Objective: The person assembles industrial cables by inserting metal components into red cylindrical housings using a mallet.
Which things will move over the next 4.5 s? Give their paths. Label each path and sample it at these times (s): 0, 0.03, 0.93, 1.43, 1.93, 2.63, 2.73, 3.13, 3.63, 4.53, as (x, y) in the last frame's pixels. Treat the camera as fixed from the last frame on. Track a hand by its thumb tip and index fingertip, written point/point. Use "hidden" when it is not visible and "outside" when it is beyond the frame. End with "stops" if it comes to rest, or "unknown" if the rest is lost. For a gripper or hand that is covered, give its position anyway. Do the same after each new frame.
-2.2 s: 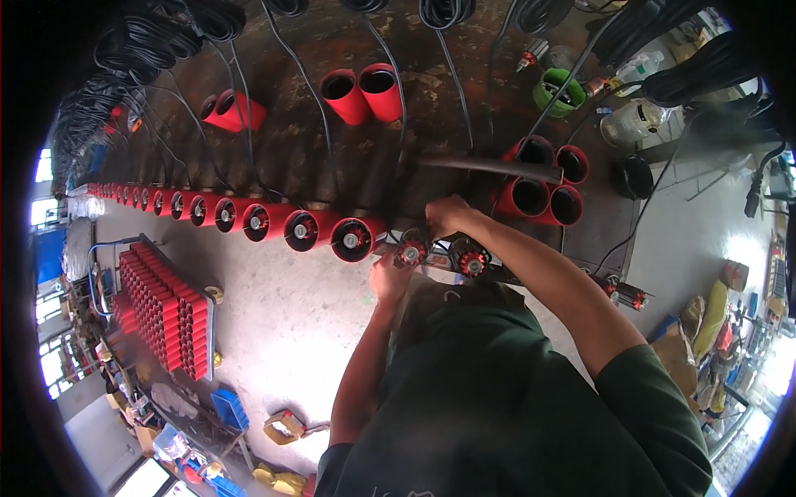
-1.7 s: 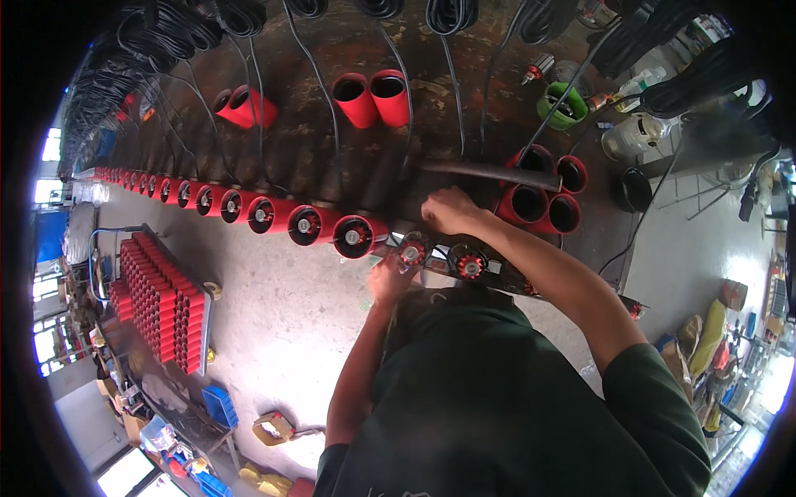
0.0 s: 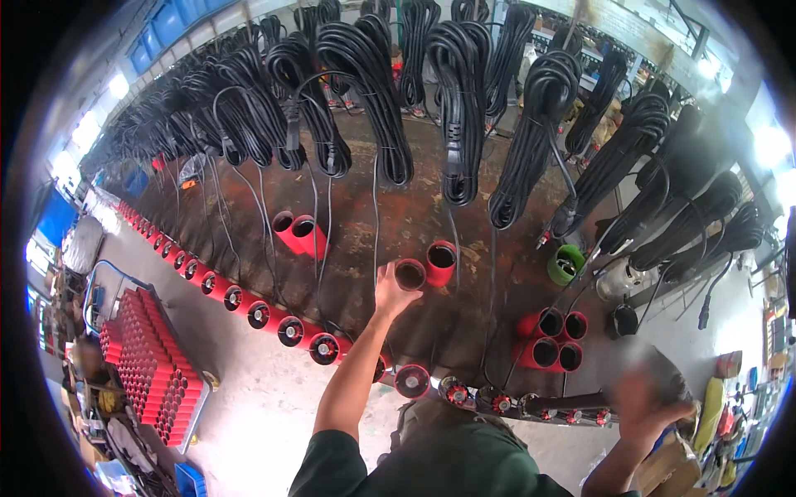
long-handled metal hammer: (616, 398) (617, 394) (614, 384) (502, 397) (497, 400) (494, 394) (493, 391) (533, 395) (591, 427) (637, 382)
red cylindrical housing: (408, 276) (401, 275) (494, 408) hidden hidden hidden hidden (451, 394) stops
red cylindrical housing: (440, 263) (440, 263) (440, 263) (440, 263) (440, 263) (440, 263) (440, 263) (440, 263) (440, 263) (530, 424)
left hand: (417, 286)/(394, 257) (413, 288)/(392, 259) (502, 424)/(488, 380) (498, 415)/(474, 377) (497, 413)/(473, 374) (487, 411)/(471, 372) (491, 412)/(481, 371) (465, 406)/(454, 373) (427, 274)/(415, 246) (525, 446)/(496, 405)
right hand: (683, 408)/(632, 396) (695, 396)/(640, 390) (706, 308)/(678, 358) (525, 385)/(508, 403) (506, 391)/(503, 402) (496, 384)/(491, 393) (494, 388)/(489, 397) (564, 380)/(531, 392) (684, 416)/(640, 434) (713, 320)/(709, 337)

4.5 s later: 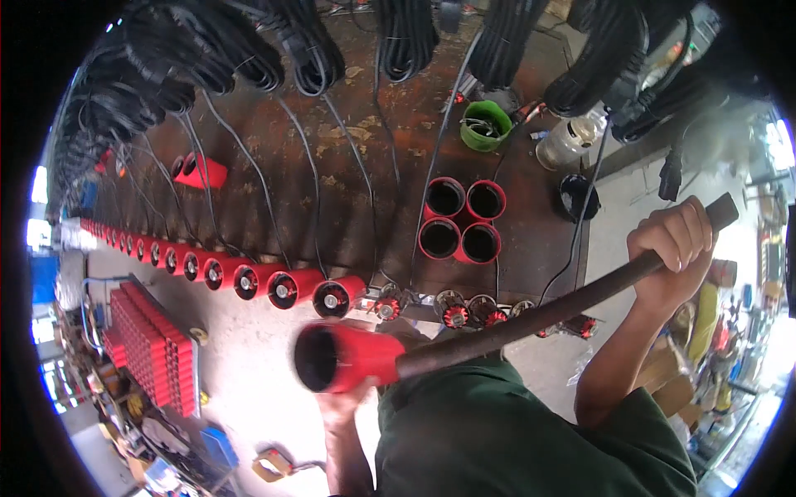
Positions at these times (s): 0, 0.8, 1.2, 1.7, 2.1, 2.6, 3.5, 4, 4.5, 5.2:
long-handled metal hammer: (585, 298) (656, 362) (557, 344) (566, 348) (566, 355) (576, 358) (589, 354) (617, 328) (582, 333) (338, 341)
red cylindrical housing: (345, 357) (480, 355) (476, 337) (470, 313) (452, 317) (451, 315) (460, 319) stops
red cylindrical housing: (439, 239) (439, 239) (439, 239) (439, 239) (439, 239) (439, 239) (442, 239) (404, 300) (425, 338) hidden
left hand: (377, 381)/(336, 319) (508, 363)/(483, 314) (523, 348)/(542, 318) (482, 330)/(466, 317) (455, 324)/(434, 302) (443, 323)/(433, 296) (443, 257)/(425, 217) (438, 318)/(394, 250) (446, 351)/(408, 293) (345, 315)/(339, 312)
right hand: (716, 224)/(707, 253) (732, 351)/(652, 377) (591, 366)/(542, 362) (631, 369)/(550, 358) (623, 367)/(544, 359) (628, 359)/(552, 351) (653, 355)/(584, 359) (765, 339)/(754, 335) (721, 264)/(666, 286) (315, 367)/(355, 360)

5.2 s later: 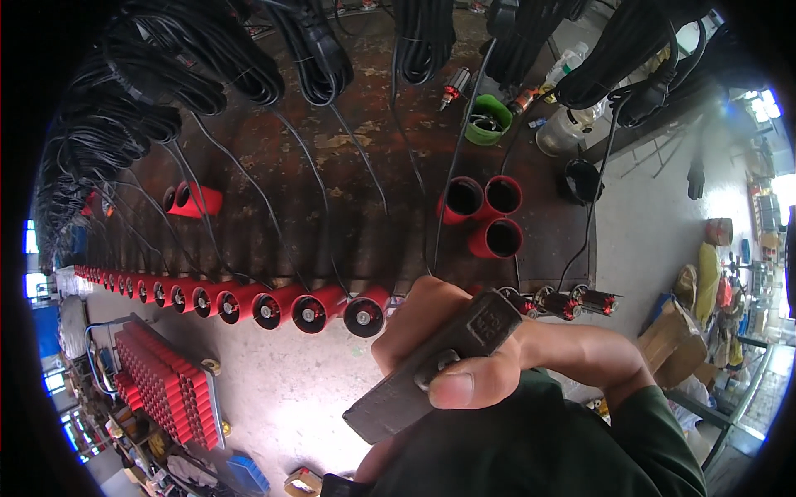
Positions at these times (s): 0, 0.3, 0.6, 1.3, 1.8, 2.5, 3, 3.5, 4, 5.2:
long-handled metal hammer: (432, 367) (430, 367) (424, 363) (498, 344) (593, 312) (700, 311) (723, 269) (744, 295) (697, 299) (699, 294)
red cylindrical housing: (498, 239) (498, 239) (498, 239) (498, 239) (498, 239) (503, 244) (638, 305) (621, 327) hidden (565, 314)
left hand: (415, 336)/(398, 333) (385, 383)/(431, 352) (388, 377)/(432, 328) (441, 314)/(412, 294) (442, 322)/(407, 293) (511, 257)/(495, 221) (655, 318)/(632, 287) (633, 328)/(623, 298) (621, 311)/(601, 297) (594, 315)/(569, 290)
right hand: (433, 402)/(440, 380) (443, 405)/(432, 377) (432, 409)/(424, 379) (578, 340)/(504, 344) (740, 309)/(664, 334) (763, 310)/(739, 325) (785, 233)/(781, 248) (775, 286)/(739, 311) (718, 294)/(680, 315) (731, 287)/(678, 302)

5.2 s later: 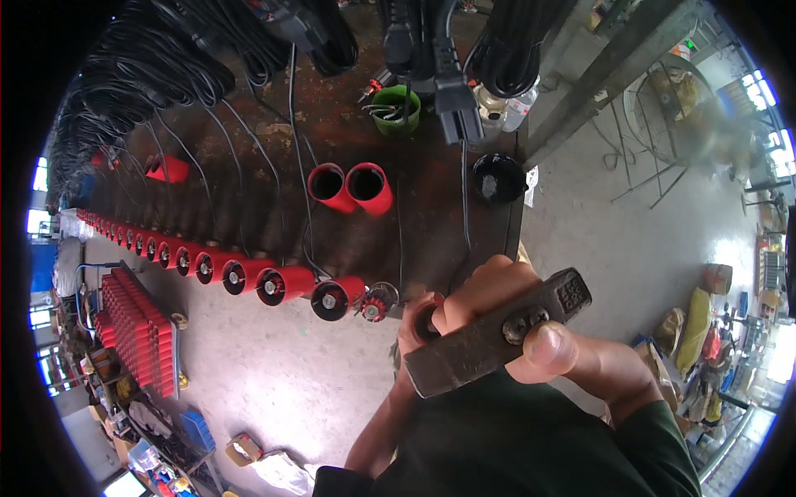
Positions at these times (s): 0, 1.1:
long-handled metal hammer: (495, 333) (526, 267)
left hand: (460, 332)/(431, 295) (469, 339)/(459, 323)
right hand: (549, 341)/(488, 338) (469, 268)/(462, 254)

